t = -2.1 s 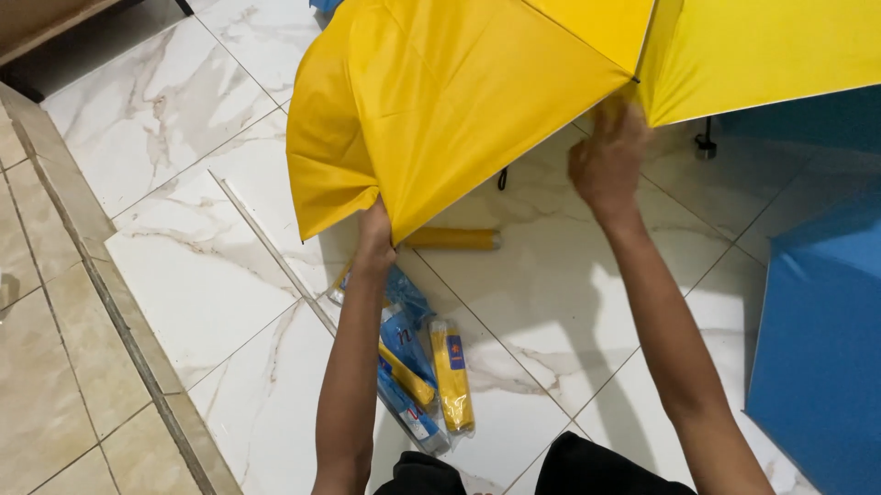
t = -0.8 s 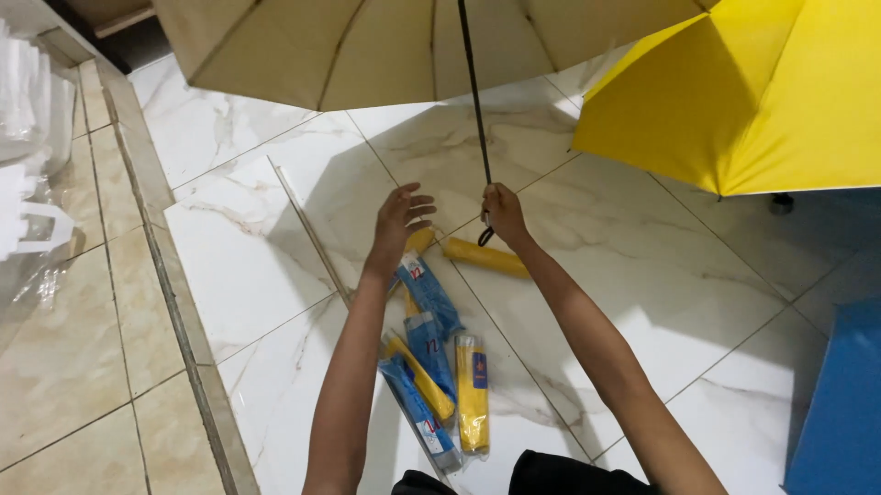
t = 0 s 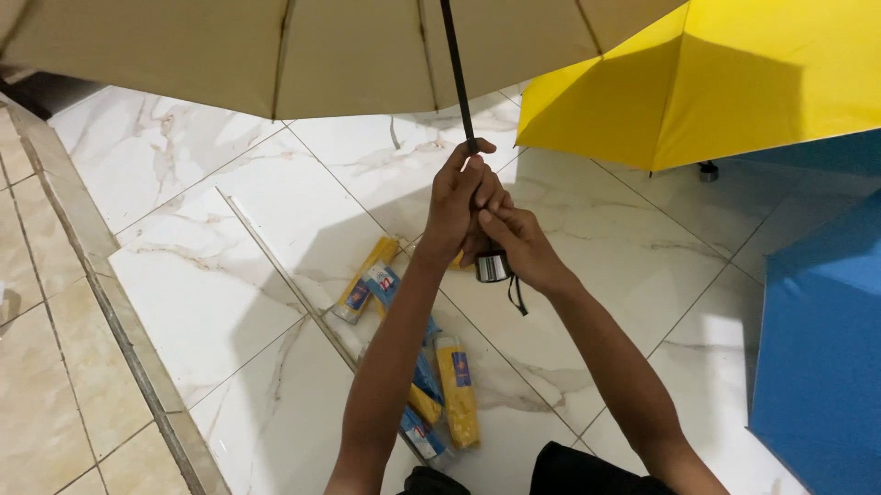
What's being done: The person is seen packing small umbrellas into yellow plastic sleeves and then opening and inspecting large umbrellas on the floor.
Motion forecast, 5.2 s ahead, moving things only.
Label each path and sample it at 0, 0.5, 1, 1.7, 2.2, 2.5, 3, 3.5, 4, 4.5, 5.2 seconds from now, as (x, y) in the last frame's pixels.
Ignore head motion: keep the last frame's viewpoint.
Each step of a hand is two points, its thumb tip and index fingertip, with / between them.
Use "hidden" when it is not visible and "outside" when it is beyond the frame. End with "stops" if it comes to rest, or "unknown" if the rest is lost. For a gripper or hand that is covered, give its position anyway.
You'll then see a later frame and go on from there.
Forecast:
yellow umbrella with silver lining: (434, 48) (370, 53) (393, 115) (428, 179) (455, 219) (470, 236) (485, 260) (487, 251) (510, 238) (575, 246) (679, 298)
left hand: (475, 159)/(496, 145) (448, 194)/(454, 170) (491, 265)/(453, 232) (468, 198)/(454, 153) (465, 199)/(473, 191) (469, 214)/(476, 208) (470, 220)/(471, 215) (491, 224)/(472, 192) (496, 253)/(492, 221) (557, 263)/(568, 247) (688, 294)/(709, 266)
right hand: (474, 210)/(461, 236) (474, 164)/(466, 152) (411, 132)/(418, 87) (423, 156)/(427, 136) (457, 206)/(451, 198) (468, 223)/(459, 223) (462, 237)/(452, 220) (477, 226)/(472, 220) (510, 206)/(521, 200) (576, 219)/(593, 216) (683, 289)/(686, 289)

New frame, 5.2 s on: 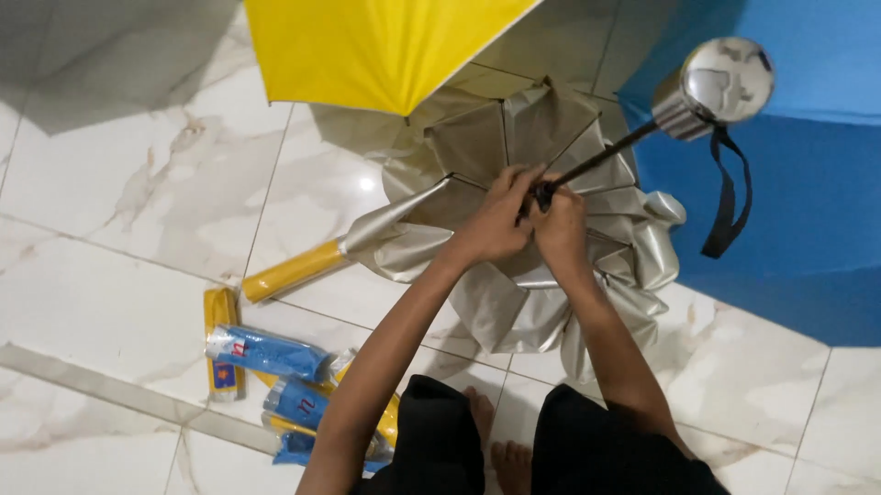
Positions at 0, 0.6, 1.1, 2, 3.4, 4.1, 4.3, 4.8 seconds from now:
yellow umbrella with silver lining: (530, 213) (548, 221) (563, 240) (576, 271) (576, 256) (573, 257) (575, 257) (582, 262)
left hand: (531, 216)/(543, 165) (575, 203)/(586, 197) (580, 213)/(596, 196) (600, 268)/(604, 261) (579, 236)/(578, 245) (577, 230)/(574, 236) (578, 234)/(577, 239) (581, 235)/(580, 240)
right hand: (535, 191)/(537, 192) (566, 206)/(562, 207) (576, 223)/(571, 208) (580, 283)/(584, 262) (577, 320)/(593, 296) (611, 321)/(633, 306) (627, 316)/(632, 314) (610, 346)/(626, 324)

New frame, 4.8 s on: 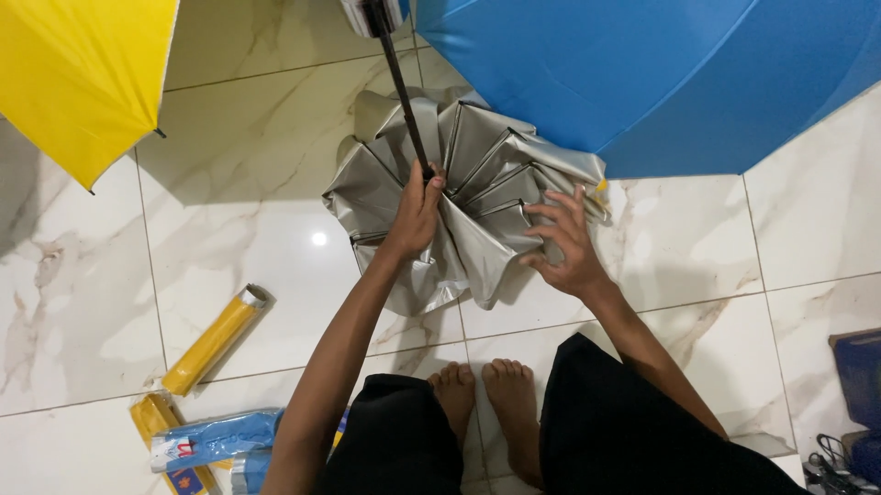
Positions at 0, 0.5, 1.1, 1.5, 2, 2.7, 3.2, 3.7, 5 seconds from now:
left hand: (434, 171)/(443, 178) (440, 171)/(447, 181) (465, 191)/(466, 186) (437, 171)/(444, 179) (428, 165)/(439, 173) (449, 173)/(452, 181) (462, 188)/(457, 188) (460, 162)/(451, 187) (434, 152)/(434, 192)
right hand: (516, 264)/(524, 236) (526, 218)/(535, 205) (464, 218)/(467, 183) (500, 226)/(505, 229) (504, 236)/(506, 231) (492, 225)/(479, 227) (453, 239)/(450, 214) (454, 240)/(446, 215) (523, 183)/(521, 182)

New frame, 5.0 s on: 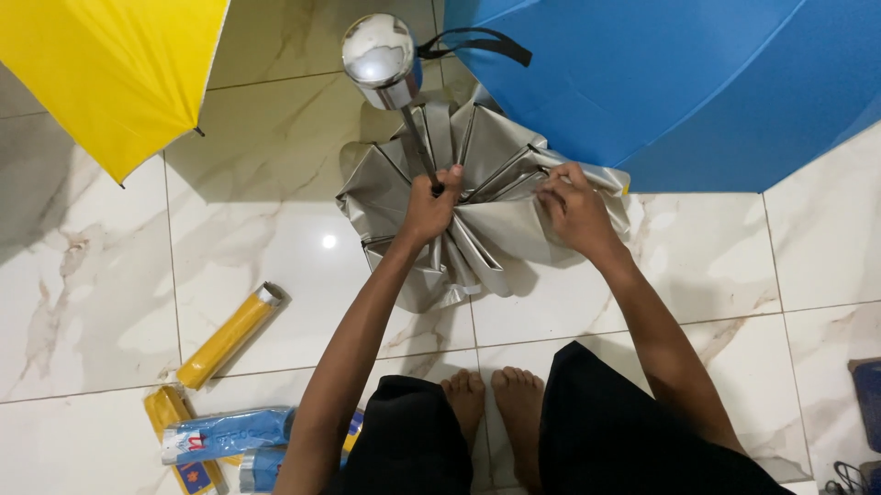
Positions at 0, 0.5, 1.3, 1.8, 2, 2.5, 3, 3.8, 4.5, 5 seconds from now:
left hand: (457, 161)/(455, 200) (437, 153)/(439, 194) (430, 152)/(432, 187) (443, 161)/(443, 199) (442, 167)/(443, 204) (445, 169)/(445, 204) (450, 173)/(447, 210) (475, 180)/(471, 184) (452, 169)/(446, 187) (452, 173)/(444, 195)
right hand: (543, 194)/(541, 194) (544, 204)/(533, 197) (516, 241)/(507, 233) (523, 257)/(527, 255) (551, 246)/(554, 244) (522, 268)/(523, 247) (544, 237)/(544, 239) (496, 214)/(500, 180) (519, 220)/(507, 217) (521, 227)/(517, 211)

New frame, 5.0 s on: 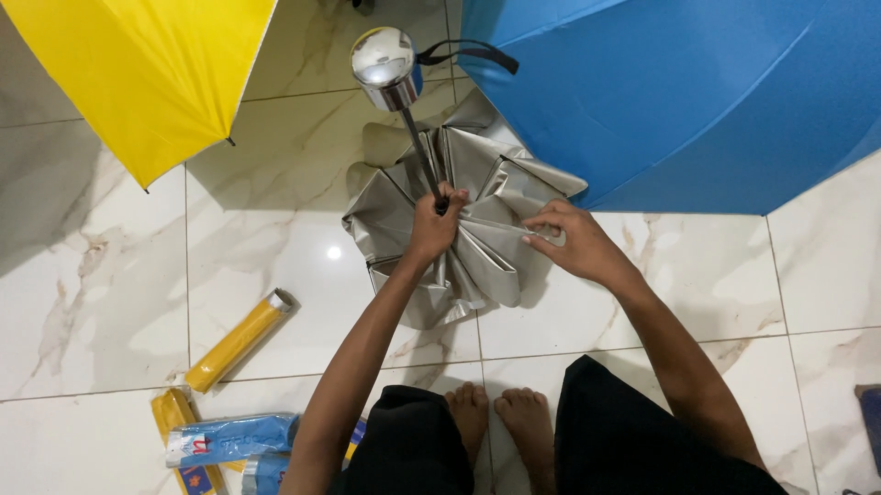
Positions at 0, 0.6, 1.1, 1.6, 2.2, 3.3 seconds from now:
left hand: (463, 187)/(454, 209) (474, 193)/(467, 214) (477, 191)/(477, 197) (475, 193)/(479, 207) (465, 191)/(466, 213) (470, 191)/(466, 213)
right hand: (528, 240)/(525, 226) (518, 237)/(517, 225) (549, 222)/(549, 211) (539, 206)/(540, 206) (530, 224)/(526, 213) (542, 229)/(547, 226)

